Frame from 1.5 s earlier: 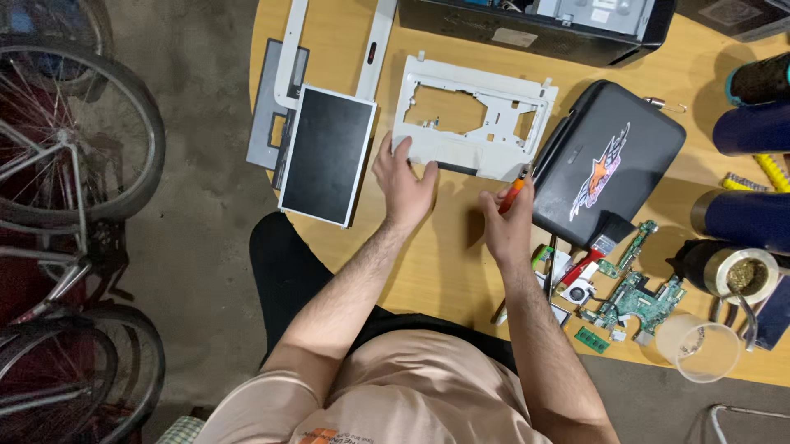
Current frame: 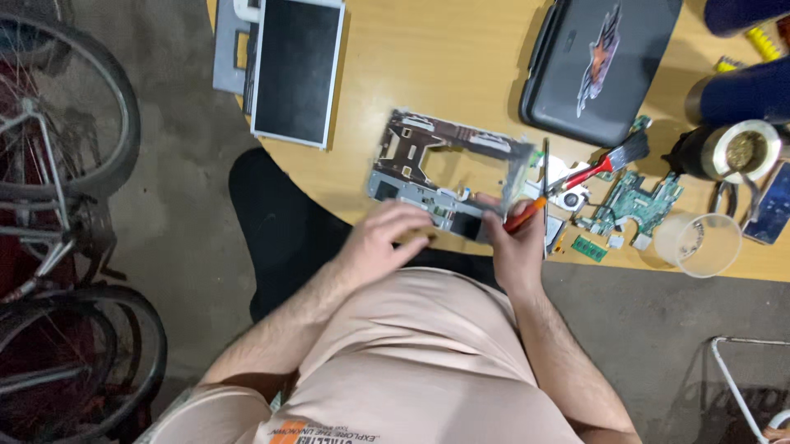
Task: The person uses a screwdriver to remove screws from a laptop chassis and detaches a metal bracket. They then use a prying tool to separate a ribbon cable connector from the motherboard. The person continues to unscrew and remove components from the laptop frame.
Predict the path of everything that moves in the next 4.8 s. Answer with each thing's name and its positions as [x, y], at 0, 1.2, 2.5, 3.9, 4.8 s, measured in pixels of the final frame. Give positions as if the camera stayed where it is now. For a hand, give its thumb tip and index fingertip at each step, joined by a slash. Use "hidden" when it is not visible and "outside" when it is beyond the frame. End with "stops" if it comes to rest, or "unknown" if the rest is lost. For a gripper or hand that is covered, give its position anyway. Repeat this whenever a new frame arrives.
laptop palmrest chassis frame: [449, 175] [415, 147] [411, 158] stops
orange-handled screwdriver: [525, 216] [498, 197] [503, 190] [484, 187] [477, 191]
left hand: [427, 238]/[433, 225] [412, 228]/[414, 205] [450, 211]/[463, 201] [449, 227]/[460, 201] [449, 231]/[456, 206]
right hand: [472, 206]/[509, 211] [498, 188]/[497, 186] [497, 188]/[506, 182] [466, 183]/[470, 171] [475, 193]/[467, 182]

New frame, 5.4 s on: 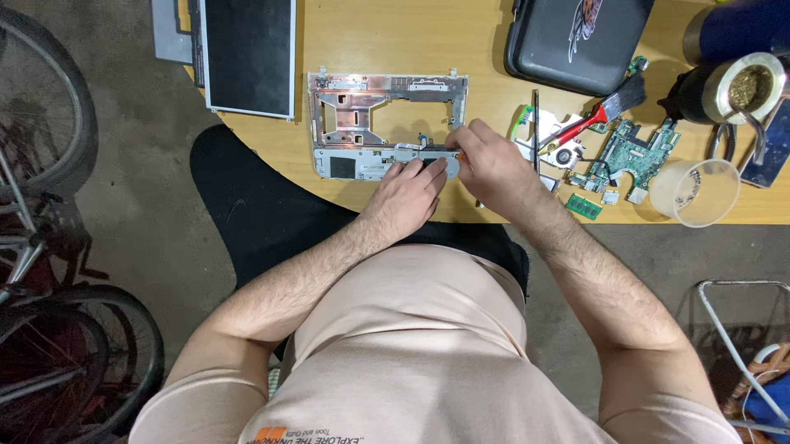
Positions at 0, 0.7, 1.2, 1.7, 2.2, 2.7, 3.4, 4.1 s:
orange-handled screwdriver: [467, 153] [468, 152] [475, 158] [485, 177] [480, 181] [482, 185] [465, 182] [448, 163]
left hand: [439, 198]/[447, 171] [439, 196]/[445, 174] [440, 190]/[442, 176] [439, 175]/[439, 158] [429, 174]/[437, 165] [428, 163]/[431, 159] [454, 45]/[448, 50] [401, 177]/[398, 157]
right hand: [460, 156]/[453, 143] [465, 157]/[460, 141] [473, 160]/[467, 144] [477, 183]/[484, 164] [469, 187]/[478, 166] [468, 189]/[476, 173] [460, 187]/[463, 172] [436, 165]/[444, 147]

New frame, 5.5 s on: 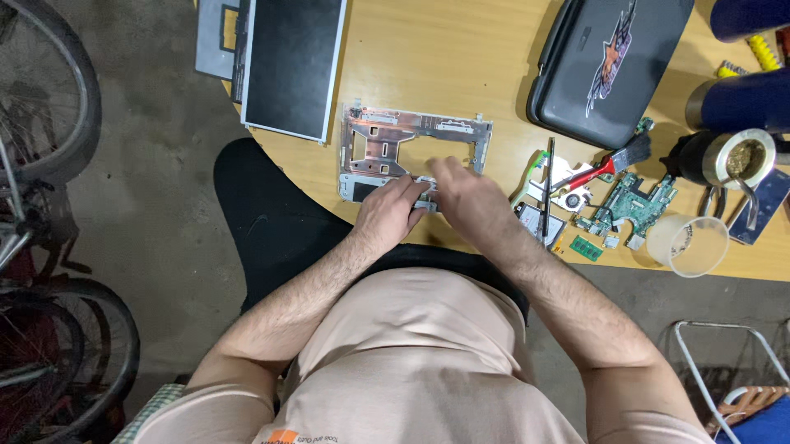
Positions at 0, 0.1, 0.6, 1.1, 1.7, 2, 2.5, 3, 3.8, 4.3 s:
orange-handled screwdriver: hidden hidden hidden hidden hidden hidden [458, 194] [465, 211] [469, 215] [479, 216]
left hand: [424, 211]/[426, 188] [423, 213]/[426, 190] [422, 213]/[423, 194] [425, 212]/[422, 197] [424, 213]/[422, 197] [424, 213]/[423, 196] [423, 214]/[421, 197] [424, 205]/[429, 194] [445, 167]/[445, 166] [477, 78]/[476, 77]
right hand: [437, 182]/[433, 176] [437, 184]/[442, 179] [436, 192]/[436, 183] [441, 197]/[437, 183] [448, 191]/[445, 185] [442, 190]/[443, 182] [451, 198]/[452, 184] [458, 212]/[464, 200] [457, 217]/[465, 207] [472, 218]/[477, 210]

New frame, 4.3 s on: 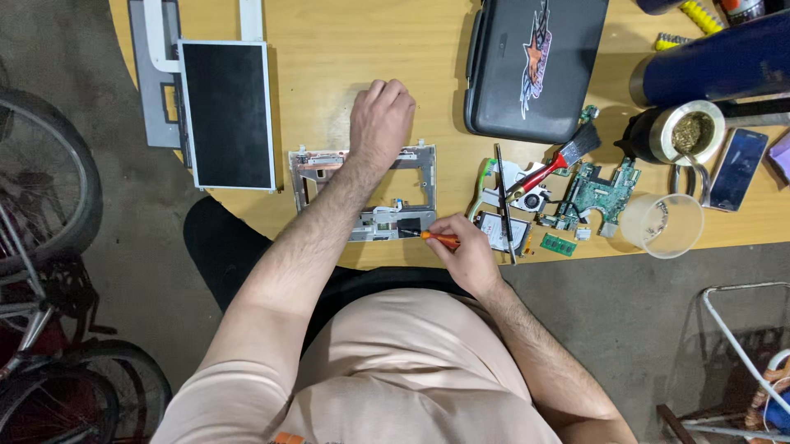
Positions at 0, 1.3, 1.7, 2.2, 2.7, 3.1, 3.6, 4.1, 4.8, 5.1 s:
orange-handled screwdriver: [436, 237] [382, 223] [355, 224] [350, 225] [351, 228] [347, 230] [347, 227] hidden hidden hidden
left hand: [409, 105]/[408, 105] [348, 245]/[342, 233] [338, 239]/[324, 222] [339, 240]/[328, 225] [339, 240]/[328, 225] [339, 240]/[328, 223] [339, 240]/[331, 222] [337, 240]/[330, 223] [336, 243]/[330, 221] [335, 242]/[331, 228]
right hand: [429, 240]/[433, 231] [374, 230]/[377, 213] [351, 229]/[347, 221] [348, 229]/[343, 222] [351, 231]/[342, 225] [346, 233]/[336, 228] [349, 230]/[341, 224] [321, 248]/[319, 222] [322, 224]/[328, 204] [328, 227]/[332, 218]

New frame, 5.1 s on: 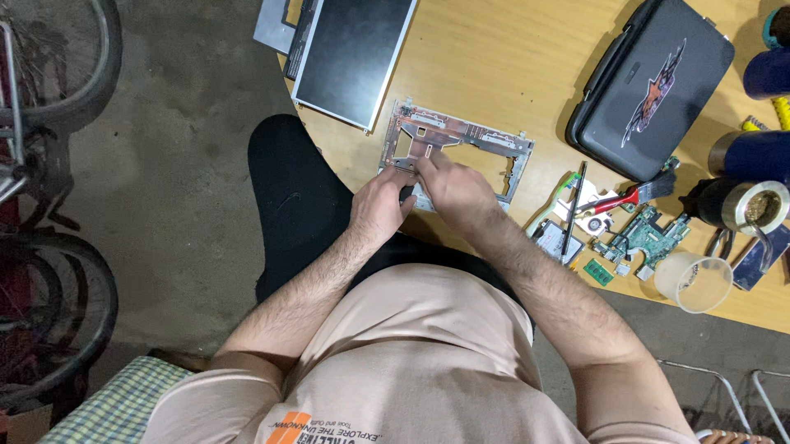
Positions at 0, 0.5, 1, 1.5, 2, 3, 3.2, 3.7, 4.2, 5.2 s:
orange-handled screwdriver: hidden hidden hidden [438, 185] [467, 207] [469, 209] [476, 213] [495, 221] [495, 218] [416, 182]
left hand: [414, 199]/[414, 185] [414, 199]/[412, 185] [414, 200]/[413, 186] [412, 200]/[413, 185] [421, 198]/[427, 186] [426, 194]/[431, 191] [443, 177]/[445, 178] [515, 86]/[512, 87] [510, 87]/[514, 86] [384, 189]/[372, 167]
right hand: [420, 180]/[424, 173] [422, 189]/[420, 173] [426, 181]/[425, 171] [436, 188]/[434, 174] [461, 216]/[467, 197] [460, 216]/[468, 196] [468, 218]/[476, 203] [487, 225]/[489, 210] [485, 220]/[488, 208] [407, 186]/[410, 180]

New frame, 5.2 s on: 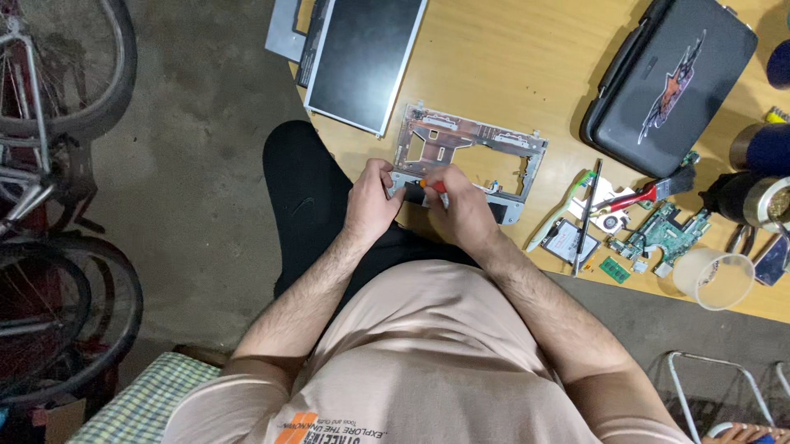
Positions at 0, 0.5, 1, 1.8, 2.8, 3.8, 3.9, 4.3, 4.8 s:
orange-handled screwdriver: [433, 186] [413, 181] [408, 179] hidden hidden hidden hidden hidden [439, 187]
right hand: [424, 190]/[428, 184] [410, 185]/[410, 183] [410, 184]/[408, 179] [398, 180]/[393, 173] [388, 179]/[391, 170] [386, 184]/[397, 171] [398, 173]/[405, 171] [403, 176]/[399, 173] [437, 194]/[432, 182]

